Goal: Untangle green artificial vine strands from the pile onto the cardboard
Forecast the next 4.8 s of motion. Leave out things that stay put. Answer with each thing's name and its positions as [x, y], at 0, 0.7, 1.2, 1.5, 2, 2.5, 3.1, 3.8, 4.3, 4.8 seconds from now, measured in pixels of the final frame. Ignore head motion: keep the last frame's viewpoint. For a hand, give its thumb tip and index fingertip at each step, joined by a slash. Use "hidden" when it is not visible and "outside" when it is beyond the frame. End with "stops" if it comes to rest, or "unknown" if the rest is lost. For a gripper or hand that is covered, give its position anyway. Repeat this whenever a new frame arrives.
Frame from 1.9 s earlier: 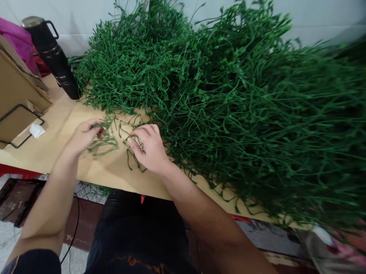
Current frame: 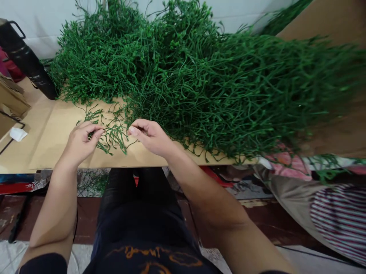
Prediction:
tangled bunch of green artificial vine strands: [108, 135] [84, 129] [91, 132] [95, 127] [95, 131] [94, 131] [97, 130] [83, 133] [85, 134] [86, 133]
left hand: [102, 132]/[105, 130] [83, 130]/[86, 134] [95, 131]/[97, 135] [98, 123]/[99, 126] [107, 125]/[108, 131] [107, 125]/[111, 123] [106, 123]/[109, 127] [94, 113]/[95, 122] [98, 116]/[101, 116] [100, 117]/[102, 121]
right hand: [128, 130]/[132, 137] [158, 111]/[161, 119] [107, 127]/[108, 126] [113, 125]/[123, 130] [121, 141]/[129, 144] [120, 116]/[119, 122] [122, 115]/[125, 127] [189, 46]/[214, 23] unknown

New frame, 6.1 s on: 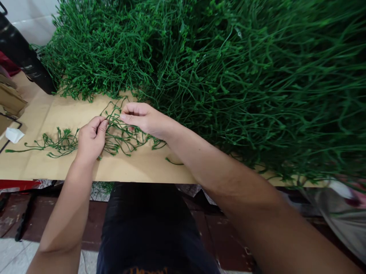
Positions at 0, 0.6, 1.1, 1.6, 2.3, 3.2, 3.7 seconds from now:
tangled bunch of green artificial vine strands: [89, 139] [89, 139] [76, 140] [86, 137] [90, 135] [97, 131] [96, 132]
left hand: [107, 122]/[109, 126] [108, 124]/[109, 130] [88, 116]/[92, 123] [102, 117]/[105, 124] [105, 117]/[108, 123] [120, 110]/[118, 115] [120, 112]/[116, 116]
right hand: [117, 117]/[124, 121] [118, 134]/[128, 136] [117, 153]/[130, 160] unknown

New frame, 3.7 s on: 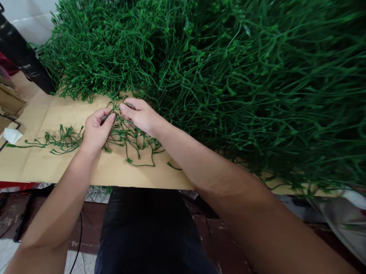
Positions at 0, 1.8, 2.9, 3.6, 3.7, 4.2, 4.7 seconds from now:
tangled bunch of green artificial vine strands: [94, 134] [77, 137] [80, 135] [81, 135] [82, 135] [83, 136] [85, 136]
left hand: [119, 113]/[115, 117] [91, 102]/[96, 115] [101, 106]/[101, 122] [101, 108]/[102, 121] [103, 109]/[103, 123] [104, 108]/[105, 121] [112, 114]/[108, 122]
right hand: [117, 106]/[126, 112] [140, 92]/[147, 81] [107, 113]/[114, 113] [108, 118]/[110, 115] [109, 118]/[110, 116] [112, 117]/[111, 120] [104, 117]/[119, 124]

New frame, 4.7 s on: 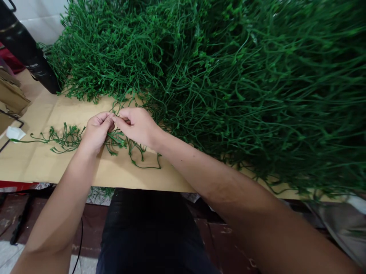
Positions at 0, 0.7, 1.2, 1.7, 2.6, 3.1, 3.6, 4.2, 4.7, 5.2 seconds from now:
tangled bunch of green artificial vine strands: [93, 135] [77, 134] [84, 136] [76, 137] [86, 136] [93, 129] [78, 126] [85, 126] [94, 126] [94, 126]
left hand: [120, 114]/[115, 123] [99, 103]/[99, 115] [111, 111]/[107, 123] [101, 106]/[100, 117] [109, 104]/[110, 118] [112, 116]/[112, 122] [96, 105]/[92, 109] [110, 111]/[106, 118] [120, 120]/[115, 124] [115, 120]/[115, 124]
right hand: [112, 117]/[127, 125] [192, 37]/[198, 59] [106, 122]/[112, 127] [103, 150]/[103, 155] [113, 132]/[112, 130] [130, 117]/[130, 121] [124, 125]/[124, 112] [147, 133]/[146, 132] [121, 125]/[125, 126] [124, 125]/[134, 130]

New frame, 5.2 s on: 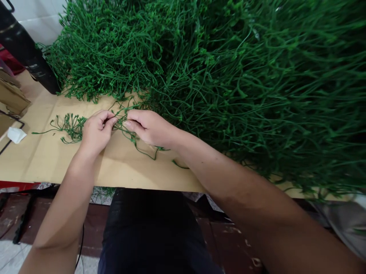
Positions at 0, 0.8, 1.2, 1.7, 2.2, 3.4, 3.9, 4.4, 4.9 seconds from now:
tangled bunch of green artificial vine strands: [94, 126] [94, 132] [77, 132] [90, 126] [93, 126] [75, 125] [88, 120] [92, 121] [91, 120]
left hand: [115, 120]/[115, 123] [115, 117]/[116, 121] [95, 112]/[94, 116] [110, 113]/[106, 120] [122, 112]/[113, 125] [98, 108]/[97, 119] [103, 99]/[106, 113] [105, 98]/[107, 109] [107, 103]/[107, 110]
right hand: [124, 124]/[134, 130] [122, 129]/[134, 135] [118, 163]/[118, 163] [123, 111]/[126, 105] [113, 117]/[128, 124] [103, 176]/[121, 179] [162, 92]/[166, 91] [111, 131]/[114, 125] [113, 129]/[118, 137]

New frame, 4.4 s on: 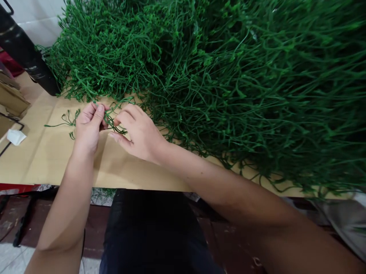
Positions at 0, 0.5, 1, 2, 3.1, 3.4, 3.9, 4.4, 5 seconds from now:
tangled bunch of green artificial vine strands: [93, 122] [91, 121] [69, 123] [92, 124] [93, 123] [97, 122] [98, 122] [103, 122] [101, 124]
left hand: [105, 99]/[108, 110] [107, 104]/[107, 112] [82, 100]/[83, 109] [116, 108]/[112, 116] [117, 106]/[114, 113] [119, 108]/[116, 114] [122, 108]/[117, 116] [124, 111]/[120, 116] [126, 112]/[119, 119]
right hand: [112, 132]/[114, 126] [113, 130]/[118, 138] [103, 193]/[105, 196] [113, 143]/[115, 145] [167, 97]/[176, 97] [124, 127]/[123, 123] [124, 126]/[120, 121] [127, 125]/[126, 125] [120, 134]/[127, 143]

